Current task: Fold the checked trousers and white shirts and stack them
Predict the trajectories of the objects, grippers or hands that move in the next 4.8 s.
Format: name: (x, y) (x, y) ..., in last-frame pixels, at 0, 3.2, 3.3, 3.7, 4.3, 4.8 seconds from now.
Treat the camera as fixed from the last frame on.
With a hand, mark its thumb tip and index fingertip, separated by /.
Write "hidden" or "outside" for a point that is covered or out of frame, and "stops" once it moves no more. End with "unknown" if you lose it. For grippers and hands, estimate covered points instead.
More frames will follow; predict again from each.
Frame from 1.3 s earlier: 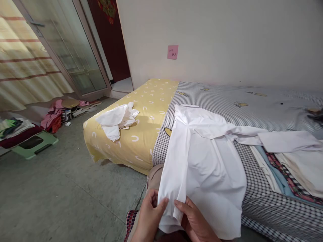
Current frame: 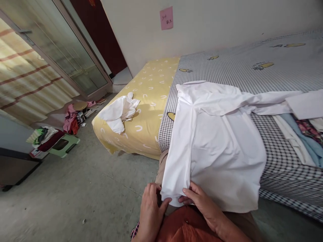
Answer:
white long-sleeved shirt: (213, 137) (211, 122) (212, 124) (211, 122) (213, 121) (211, 119)
left hand: (165, 196)/(162, 194) (188, 122)/(189, 113) (189, 122)/(189, 114) (189, 122)/(189, 114) (188, 121)/(188, 114) (186, 125)/(188, 119)
right hand: (180, 188)/(177, 185) (294, 66)/(301, 61) unknown

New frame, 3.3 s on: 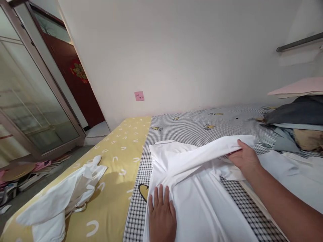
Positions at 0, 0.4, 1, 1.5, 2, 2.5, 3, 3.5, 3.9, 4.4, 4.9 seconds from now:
white long-sleeved shirt: (195, 198) (193, 199) (195, 193) (191, 197) (190, 198) (188, 197) (187, 195) (188, 194) (189, 195) (185, 197) (185, 194)

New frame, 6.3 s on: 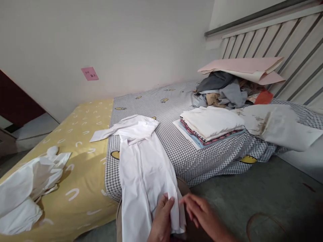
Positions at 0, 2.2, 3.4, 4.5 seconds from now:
white long-sleeved shirt: (146, 168) (146, 172) (148, 168) (148, 161)
left hand: (170, 195)/(172, 194) (170, 200)/(169, 199) (155, 186)/(155, 187) (142, 135)/(140, 140)

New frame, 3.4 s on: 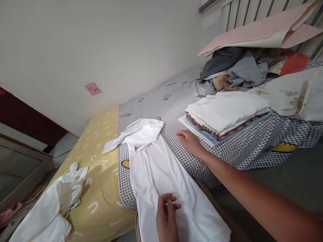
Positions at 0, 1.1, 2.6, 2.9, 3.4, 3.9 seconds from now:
white long-sleeved shirt: (160, 175) (161, 166) (156, 168) (156, 166) (155, 164) (155, 163)
left hand: (170, 197)/(170, 196) (149, 141)/(148, 147) (191, 205)/(191, 215) (193, 218)/(190, 229) unknown
right hand: (183, 139)/(178, 138) (180, 134)/(179, 134) (180, 133)/(179, 132) (181, 133)/(179, 131) (180, 133)/(179, 132) (180, 135)/(179, 136)

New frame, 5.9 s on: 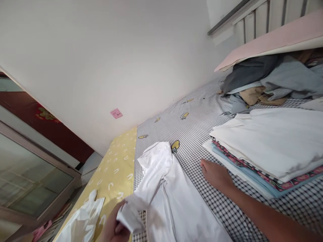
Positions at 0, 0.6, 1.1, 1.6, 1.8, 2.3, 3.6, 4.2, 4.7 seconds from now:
white long-sleeved shirt: (172, 200) (171, 198) (171, 196) (170, 194) (172, 193) (172, 190) stops
left hand: (126, 199)/(120, 211) (128, 182)/(129, 179) (145, 179)/(147, 185) (157, 190)/(158, 187) (145, 186)/(150, 185) (149, 181)/(149, 180) (151, 187)/(153, 180) (150, 180)/(153, 179) (149, 180)/(153, 182)

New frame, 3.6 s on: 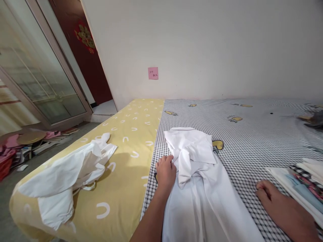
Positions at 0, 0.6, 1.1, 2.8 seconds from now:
white long-sleeved shirt: (198, 185) (199, 186) (199, 186) (198, 167)
left hand: (170, 165)/(174, 159) (172, 158)/(174, 158) (170, 157)/(173, 162) (216, 132)/(211, 133)
right hand: (260, 185)/(261, 192) (259, 187)/(261, 193) (260, 186)/(261, 192) (260, 185)/(253, 186)

